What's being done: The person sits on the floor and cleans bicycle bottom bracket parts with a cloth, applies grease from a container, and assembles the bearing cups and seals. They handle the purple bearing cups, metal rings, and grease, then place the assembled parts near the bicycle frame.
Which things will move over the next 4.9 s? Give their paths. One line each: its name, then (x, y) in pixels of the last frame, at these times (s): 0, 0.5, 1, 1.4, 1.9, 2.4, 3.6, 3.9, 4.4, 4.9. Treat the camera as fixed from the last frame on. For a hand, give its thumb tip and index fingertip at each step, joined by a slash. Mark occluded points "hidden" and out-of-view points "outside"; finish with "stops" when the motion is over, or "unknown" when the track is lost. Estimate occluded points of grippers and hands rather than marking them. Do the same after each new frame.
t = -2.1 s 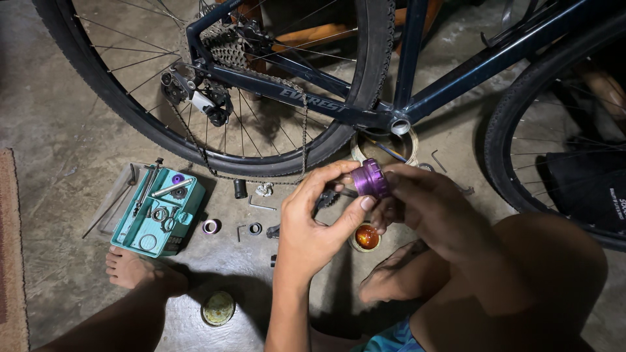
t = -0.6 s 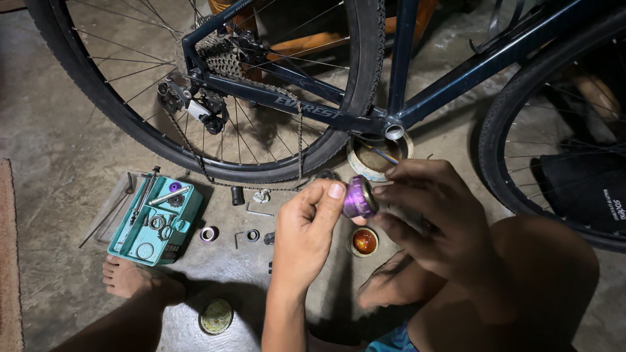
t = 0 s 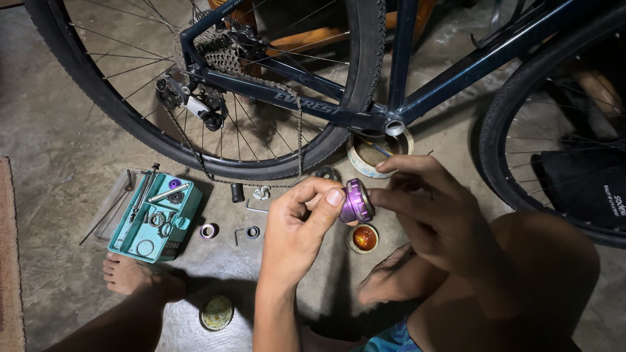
purple bottom bracket cup: (356, 201) (357, 187) (342, 176) (343, 175) (357, 179) (363, 180) (349, 177) (366, 189) (361, 186) (353, 178)
left hand: (338, 194)/(346, 197) (353, 202)/(343, 170) (334, 193)/(324, 161) (312, 181)/(339, 164) (324, 185)/(350, 172) (334, 185)/(351, 176) (337, 196)/(330, 168) (355, 207)/(344, 175) (353, 206)/(342, 174) (341, 198)/(331, 169)
right hand: (394, 203)/(375, 198) (398, 204)/(380, 194) (398, 202)/(381, 182) (399, 208)/(384, 175) (401, 203)/(377, 186) (411, 192)/(378, 191) (413, 208)/(383, 196) (407, 204)/(381, 182) (405, 205)/(378, 186) (399, 210)/(372, 198)

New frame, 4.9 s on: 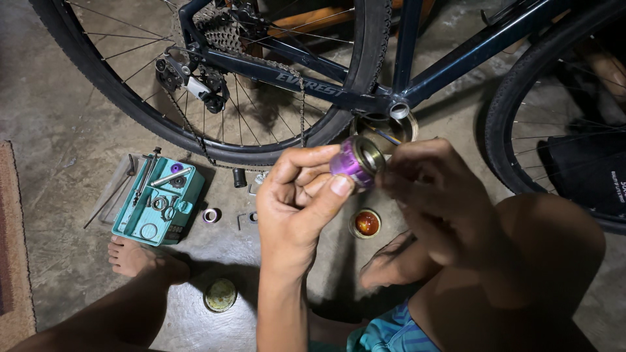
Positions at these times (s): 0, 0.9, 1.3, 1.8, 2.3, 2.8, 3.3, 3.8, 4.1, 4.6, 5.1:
purple bottom bracket cup: (358, 162) (347, 191) (275, 218) (235, 228) (247, 238) (248, 244) (250, 250) stops
purple bottom bracket cup: (211, 215) (211, 215) (217, 211) (221, 208) (223, 207) (225, 207) hidden hidden hidden (178, 169) (216, 158)
steel ring bearing: (160, 202) (160, 202) (160, 202) (160, 202) (160, 202) (160, 202) (160, 202) (155, 194) (151, 190) (168, 153) (235, 142)
left hand: (346, 182)/(336, 153) (334, 200)/(338, 175) (244, 188)/(255, 175) (205, 202)/(207, 198) (223, 212)/(217, 216) (228, 208)/(222, 211) (228, 205)/(230, 205) (228, 205)/(228, 203) (220, 200)/(223, 198) (183, 176)/(191, 169) (219, 175)/(223, 139)
right hand: (405, 196)/(377, 182) (356, 228)/(353, 184) (285, 249)/(270, 198) (240, 245)/(235, 221) (256, 247)/(247, 231) (240, 238)/(235, 221) (172, 202)/(172, 194) (169, 199)/(165, 191) (155, 191)/(160, 186) (184, 149)/(181, 150) (260, 166)/(233, 128)

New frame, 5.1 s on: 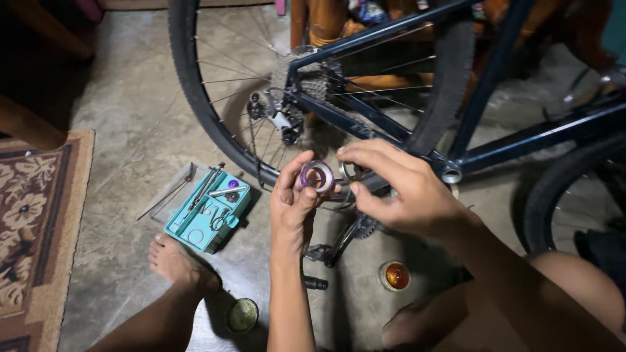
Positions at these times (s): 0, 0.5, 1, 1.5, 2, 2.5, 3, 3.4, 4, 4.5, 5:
purple bottom bracket cup: (317, 177) (401, 209) (421, 228) (417, 230) (418, 215) (403, 204) (398, 208) (393, 209) (387, 214) (382, 211) (392, 207)
steel ring bearing: (349, 169) (441, 198) (453, 223) (431, 231) (426, 219) (404, 208) (398, 215) (392, 214) (385, 217) (379, 216) (392, 209)
left hand: (311, 191)/(310, 161) (395, 233)/(388, 193) (419, 259)/(401, 211) (414, 262)/(398, 215) (416, 234)/(412, 193) (395, 211)/(398, 177) (395, 210)/(404, 189) (395, 207)/(399, 191) (397, 213)/(395, 195) (380, 203)/(391, 187) (378, 197)/(395, 172)
right hand: (356, 191)/(343, 156) (448, 220)/(442, 180) (451, 254)/(458, 203) (437, 271)/(430, 213) (433, 249)/(425, 210) (427, 206)/(407, 189) (415, 221)/(409, 195) (408, 221)/(403, 196) (413, 230)/(402, 198) (402, 227)/(398, 193) (411, 221)/(405, 185)

